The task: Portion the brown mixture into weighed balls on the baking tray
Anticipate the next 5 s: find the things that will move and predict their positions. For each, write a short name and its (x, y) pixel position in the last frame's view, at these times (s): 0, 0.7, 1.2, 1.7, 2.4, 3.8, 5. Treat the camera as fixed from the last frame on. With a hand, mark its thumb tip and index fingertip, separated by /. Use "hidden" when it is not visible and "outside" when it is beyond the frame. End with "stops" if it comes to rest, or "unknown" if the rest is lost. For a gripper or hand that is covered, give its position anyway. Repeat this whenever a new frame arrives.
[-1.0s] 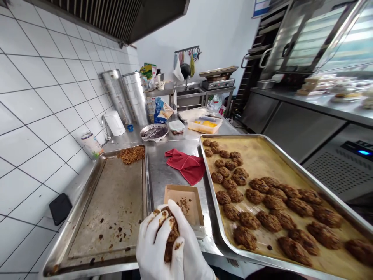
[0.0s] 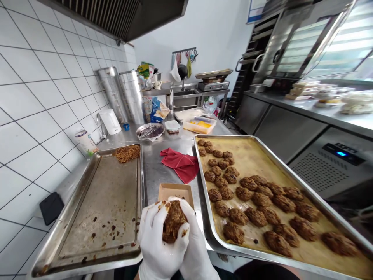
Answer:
large lump of brown mixture: (173, 221) (188, 238) (219, 264) (250, 275) (242, 279) (252, 220) hidden
brown mixture ball: hidden hidden hidden hidden (204, 238) (186, 206) (173, 194)
left hand: (183, 225)/(170, 208) (181, 233)/(174, 211) (209, 244)/(206, 252) (233, 255)/(227, 228) (212, 240)/(209, 226) (179, 197)/(180, 194) (187, 187)/(185, 192)
right hand: (182, 206)/(176, 202) (197, 217)/(186, 209) (201, 272)/(216, 238) unknown

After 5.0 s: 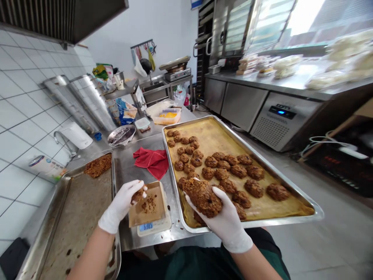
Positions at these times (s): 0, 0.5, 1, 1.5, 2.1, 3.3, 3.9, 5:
large lump of brown mixture: hidden (210, 199) (215, 201) (215, 217) (192, 239) (191, 243) (200, 219) (197, 199)
brown mixture ball: (138, 195) (153, 195) (192, 157) (216, 132) stops
brown mixture ball: hidden hidden hidden hidden (171, 228) (163, 211) (150, 195) (148, 195)
left hand: (144, 186)/(146, 190) (171, 186)/(170, 187) (200, 139)/(195, 137) (205, 204)/(205, 192) (183, 215)/(185, 229) (171, 199)/(171, 208) (151, 190)/(150, 186) (146, 195)/(149, 188)

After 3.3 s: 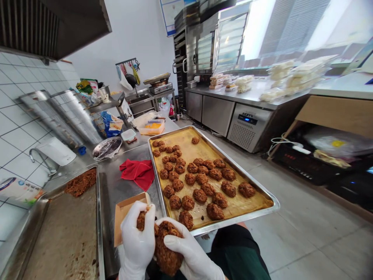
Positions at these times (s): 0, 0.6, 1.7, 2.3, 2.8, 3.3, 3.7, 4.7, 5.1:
large lump of brown mixture: (168, 247) (178, 223) (177, 205) (178, 206) (182, 206) (185, 206) (187, 205) (177, 242) (169, 230)
brown mixture ball: (143, 220) (132, 207) (137, 208) (127, 210) (134, 215) (135, 210) (166, 162) (207, 157) (207, 157)
left hand: (151, 207)/(151, 216) (134, 202)/(133, 197) (129, 208)/(133, 200) (130, 193)/(133, 200) (144, 197)/(144, 197) (150, 194)/(151, 196) (178, 153)/(174, 153) (174, 224)/(177, 232) (159, 224)/(162, 207)
right hand: (165, 239)/(158, 224) (180, 211)/(171, 204) (181, 194)/(176, 189) (183, 206)/(183, 193) (185, 196)/(178, 191) (190, 193)/(180, 190) (192, 192)/(183, 188) unknown

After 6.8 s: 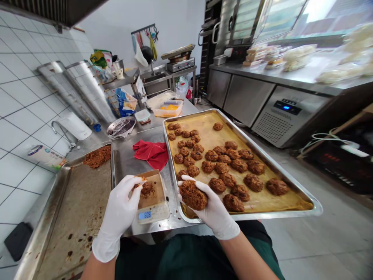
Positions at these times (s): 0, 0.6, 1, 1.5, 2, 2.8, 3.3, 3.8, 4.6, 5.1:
large lump of brown mixture: (193, 195) (193, 195) (198, 196) (207, 197) (222, 207) (188, 212) (194, 221) (204, 211) (195, 194) (196, 193)
brown mixture ball: (146, 188) (145, 185) (135, 187) (182, 148) (208, 127) stops
brown mixture ball: hidden hidden hidden hidden hidden (170, 201) (170, 210) (149, 183) (144, 187) (144, 187)
left hand: (140, 186)/(145, 185) (150, 185)/(152, 181) (148, 178)/(147, 177) (215, 139)/(203, 144) (217, 201)/(217, 186) (173, 208)/(171, 191) (180, 201)/(179, 208) (153, 183)/(154, 180) (189, 198)/(194, 192) (138, 178)/(142, 174)
right hand: (196, 182)/(185, 176) (197, 182)/(185, 176) (202, 182)/(191, 177) (212, 182)/(201, 179) (237, 190)/(214, 176) (182, 203)/(178, 193) (181, 216)/(180, 201) (203, 205)/(196, 194) (190, 186)/(189, 179) (195, 185)/(190, 180)

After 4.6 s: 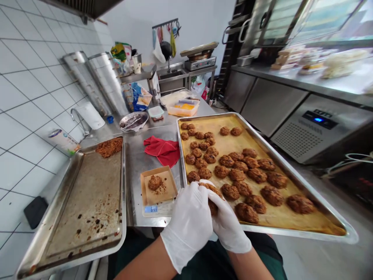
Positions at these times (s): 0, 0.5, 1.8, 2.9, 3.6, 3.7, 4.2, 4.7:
left hand: (204, 202)/(210, 196) (152, 173)/(156, 170) (157, 183)/(157, 178) (148, 177)/(153, 177) (203, 199)/(212, 183) (201, 196)/(207, 183) (159, 179)/(164, 177) (155, 180)/(157, 182)
right hand: (205, 190)/(204, 182) (210, 189)/(206, 183) (214, 189)/(207, 180) (215, 190)/(207, 181) unknown

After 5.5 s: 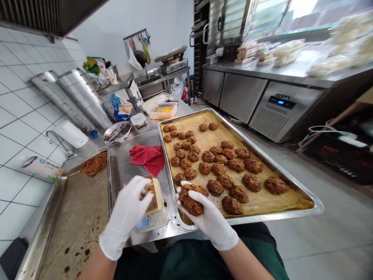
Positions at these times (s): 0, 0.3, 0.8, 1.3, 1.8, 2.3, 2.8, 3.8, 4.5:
large lump of brown mixture: (192, 199) (193, 201) (192, 200) (192, 199) (194, 199) (193, 199) (194, 198) (202, 202) (195, 198)
brown mixture ball: (135, 194) (134, 194) (137, 194) (139, 193) (127, 191) (122, 199) (129, 210) hidden (232, 127)
left hand: (150, 191)/(153, 188) (185, 202)/(189, 197) (134, 189)/(140, 183) (138, 195)/(143, 188) (130, 178)/(138, 185) (131, 193)/(132, 187) (128, 192)/(136, 201) unknown
right hand: (190, 191)/(185, 182) (192, 190)/(186, 184) (188, 194)/(185, 180) (189, 191)/(186, 179) (190, 191)/(186, 180) (190, 191)/(186, 179) (190, 190)/(187, 182) (201, 194)/(196, 188) (198, 187)/(189, 180)

